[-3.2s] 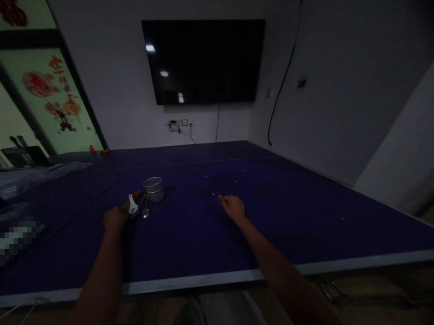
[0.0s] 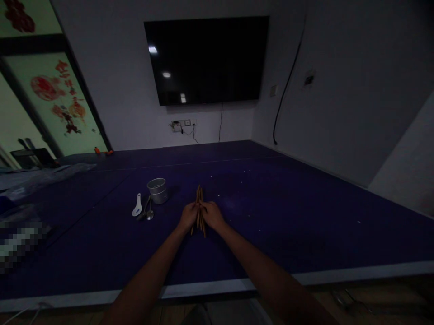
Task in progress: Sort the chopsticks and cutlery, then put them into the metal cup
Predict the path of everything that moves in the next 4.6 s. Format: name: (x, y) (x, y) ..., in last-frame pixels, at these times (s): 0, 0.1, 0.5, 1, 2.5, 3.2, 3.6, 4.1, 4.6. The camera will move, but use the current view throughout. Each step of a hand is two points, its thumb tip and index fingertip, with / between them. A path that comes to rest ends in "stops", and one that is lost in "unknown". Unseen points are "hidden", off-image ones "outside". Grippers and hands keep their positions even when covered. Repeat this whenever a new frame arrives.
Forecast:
left hand: (201, 205)/(203, 207) (199, 205)/(202, 209) (195, 205)/(198, 212) (193, 208)/(196, 206) (199, 213)/(201, 210) (196, 213)/(198, 215) (197, 211)/(198, 210) (196, 207)/(194, 203) (196, 207)/(195, 205)

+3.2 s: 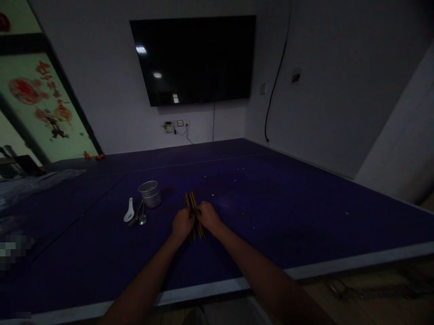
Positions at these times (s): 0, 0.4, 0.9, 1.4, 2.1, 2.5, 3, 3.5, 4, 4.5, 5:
left hand: (191, 215)/(192, 216) (191, 212)/(193, 211) (190, 208)/(189, 204) stops

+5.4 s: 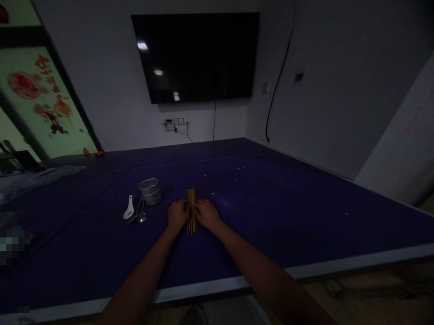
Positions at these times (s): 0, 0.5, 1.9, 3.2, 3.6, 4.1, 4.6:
left hand: (188, 206)/(188, 203) (187, 209)/(187, 204) (195, 204)/(198, 204) (190, 207)/(189, 205) stops
right hand: (196, 210)/(193, 210) (196, 210)/(192, 211) (200, 201)/(196, 194) (196, 209)/(193, 210) stops

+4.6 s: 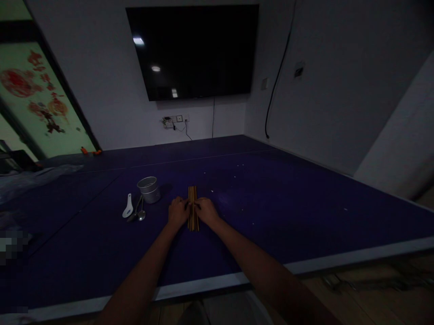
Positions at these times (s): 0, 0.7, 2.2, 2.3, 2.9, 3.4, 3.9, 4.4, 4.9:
white soup spoon: (128, 207) (128, 207) (207, 204) (204, 209) (203, 203) stops
left hand: (190, 204)/(189, 202) (155, 191)/(155, 194) (191, 204)/(196, 196) (193, 205)/(199, 197) (140, 200)/(133, 194) (132, 208)/(127, 208) (130, 214)/(127, 210) (131, 211)/(126, 209) (135, 211)/(133, 207)
right hand: (195, 206)/(193, 208) (197, 202)/(192, 203) (197, 194)/(192, 201) (196, 197)/(193, 199) (199, 196)/(202, 195) (198, 199)/(203, 202) (199, 196)/(204, 195) (203, 199)/(203, 198) (203, 199)/(202, 198)

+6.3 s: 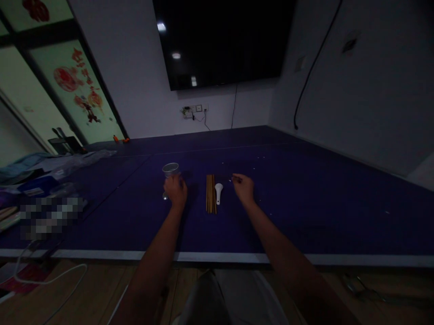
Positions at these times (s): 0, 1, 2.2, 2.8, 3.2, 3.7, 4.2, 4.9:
long-handled metal spoon: (165, 195) (166, 185) (151, 185) (145, 170) (195, 165) (236, 171) (234, 177) (232, 191)
left hand: (181, 180)/(180, 174) (168, 189)/(164, 189) (152, 185)/(147, 180) (152, 181)/(147, 174) (191, 181)/(192, 171) (212, 188)/(214, 181) (196, 183)/(198, 181) (219, 201)/(221, 196)
right hand: (233, 177)/(231, 175) (225, 194)/(221, 190) (221, 193)/(220, 190) (218, 193)/(215, 187) (215, 187)/(212, 181) (230, 171)/(224, 176) (230, 178)/(227, 179) (234, 192)/(226, 188)

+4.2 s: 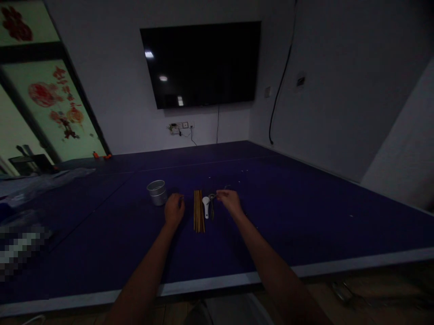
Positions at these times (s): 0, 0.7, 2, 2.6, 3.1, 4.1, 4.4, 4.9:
long-handled metal spoon: (221, 192) (220, 206) (219, 204) (217, 204) (217, 204) (219, 210) stops
metal cup: (157, 192) (157, 192) (157, 192) (157, 192) (157, 192) (213, 187) (232, 185) (234, 187)
left hand: (183, 200)/(185, 198) (208, 218)/(209, 212) (207, 216)/(206, 215) (204, 215)/(206, 211) (177, 196)/(172, 184) (204, 208)/(203, 197) (192, 199)/(191, 198) (185, 199)/(186, 203)
right hand: (218, 193)/(215, 193) (222, 206)/(214, 203) (218, 207)/(216, 209) (216, 208)/(213, 209) (217, 206)/(215, 207) (211, 196)/(219, 178) (224, 193)/(237, 182) (223, 193)/(246, 180)

